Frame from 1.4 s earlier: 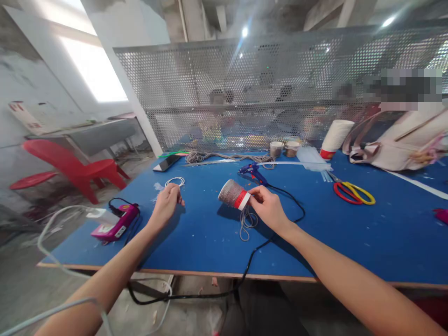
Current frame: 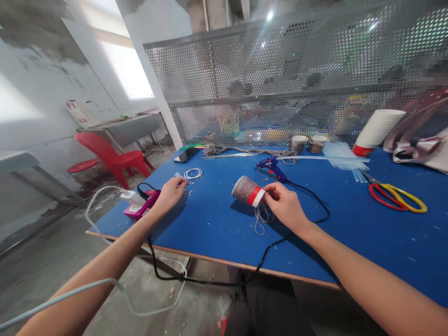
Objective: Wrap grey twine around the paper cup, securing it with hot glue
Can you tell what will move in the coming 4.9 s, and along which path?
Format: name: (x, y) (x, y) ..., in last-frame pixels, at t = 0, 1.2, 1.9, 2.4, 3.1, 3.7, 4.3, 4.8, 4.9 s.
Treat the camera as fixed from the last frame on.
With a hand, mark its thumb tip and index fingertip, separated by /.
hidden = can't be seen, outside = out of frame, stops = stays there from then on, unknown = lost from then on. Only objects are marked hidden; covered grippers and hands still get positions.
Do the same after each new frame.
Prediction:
twine-wrapped paper cup: (249, 191) (238, 175) (245, 172) (238, 175) (240, 179) stops
blue hot glue gun: (270, 166) (270, 166) (270, 166) (270, 162) (275, 187) (270, 192) stops
left hand: (187, 183)/(189, 186) (236, 182)/(238, 169) (247, 181)/(246, 166) (240, 182)/(238, 169) (244, 186)/(242, 174) stops
right hand: (264, 193)/(263, 193) (253, 210)/(247, 206) (281, 175)/(281, 169) (268, 170)/(268, 172) (267, 194)/(274, 201) (264, 199)/(270, 205) stops

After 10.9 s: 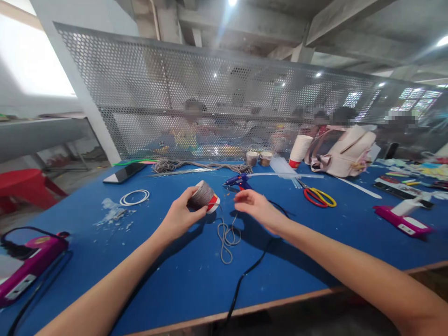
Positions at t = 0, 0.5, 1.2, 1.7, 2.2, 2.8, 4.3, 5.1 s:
twine-wrapped paper cup: (205, 197) (207, 201) (211, 215) (211, 214) (211, 214) (211, 213) stops
left hand: (207, 206)/(207, 191) (210, 212)/(209, 197) (216, 222)/(217, 209) (215, 221)/(215, 211) (214, 221)/(214, 215) (214, 219)/(212, 213) (203, 200)/(209, 203) (214, 217)/(210, 205)
right hand: (234, 208)/(235, 199) (216, 216)/(222, 209) (221, 217)/(221, 220) (222, 218)/(223, 221) (221, 219)/(225, 222) (222, 216)/(226, 220) (218, 217)/(218, 204) (217, 218)/(219, 209)

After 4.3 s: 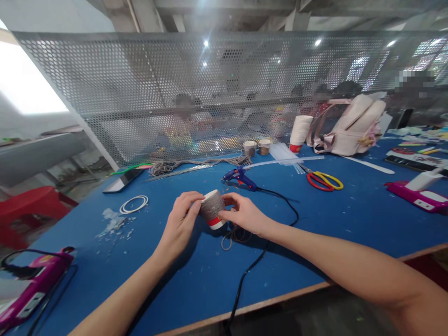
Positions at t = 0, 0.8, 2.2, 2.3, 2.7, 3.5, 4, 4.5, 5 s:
twine-wrapped paper cup: (214, 209) (211, 208) (210, 209) (210, 209) (206, 207) (204, 198) (195, 193) (185, 187) (185, 188)
grey twine strand: (231, 238) (231, 238) (231, 238) (231, 238) (231, 238) (224, 235) (222, 248) stops
left hand: (198, 201)/(205, 202) (212, 216)/(207, 204) (209, 216)/(203, 204) (210, 216)/(204, 205) (206, 212)/(198, 206) (206, 208)/(198, 199) (199, 200)/(190, 195) (189, 194)/(181, 189) (190, 195)/(180, 190)
right hand: (217, 215)/(216, 202) (216, 216)/(217, 206) (217, 212)/(217, 207) (217, 212)/(217, 208) (219, 208)/(217, 204) (219, 220)/(213, 223) outside (246, 215)/(248, 214) (252, 180)/(250, 169)

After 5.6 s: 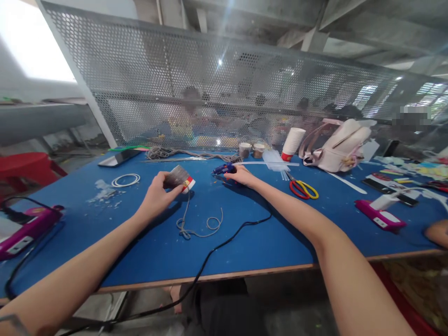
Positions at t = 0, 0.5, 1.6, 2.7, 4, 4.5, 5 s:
twine-wrapped paper cup: (181, 179) (191, 183) (195, 179) stops
blue hot glue gun: (225, 170) (227, 170) (222, 188) (219, 190) (222, 188) (224, 187) (226, 184)
left hand: (184, 186)/(176, 179) (194, 191)/(188, 183) (198, 186)/(193, 181) (197, 188)/(194, 179) stops
right hand: (224, 175)/(225, 175) (225, 179)/(224, 179) (219, 194)/(224, 199) (218, 196)/(222, 200) (220, 194)/(225, 199) (221, 193)/(224, 199) (222, 190)/(227, 198)

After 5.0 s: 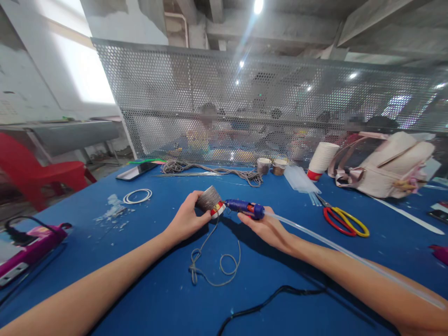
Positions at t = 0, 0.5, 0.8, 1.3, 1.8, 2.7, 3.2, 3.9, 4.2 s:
blue hot glue gun: (245, 207) (247, 204) (244, 210) (246, 201) (246, 203) (246, 203) (248, 195) (243, 190) (245, 193)
right hand: (240, 213)/(246, 224) (241, 211)/(251, 223) (238, 217)/(246, 228) (240, 208)/(251, 221) (239, 211)/(248, 224) (239, 211)/(250, 223) (243, 200)/(244, 210) (240, 198)/(245, 201) (257, 203)/(263, 204)

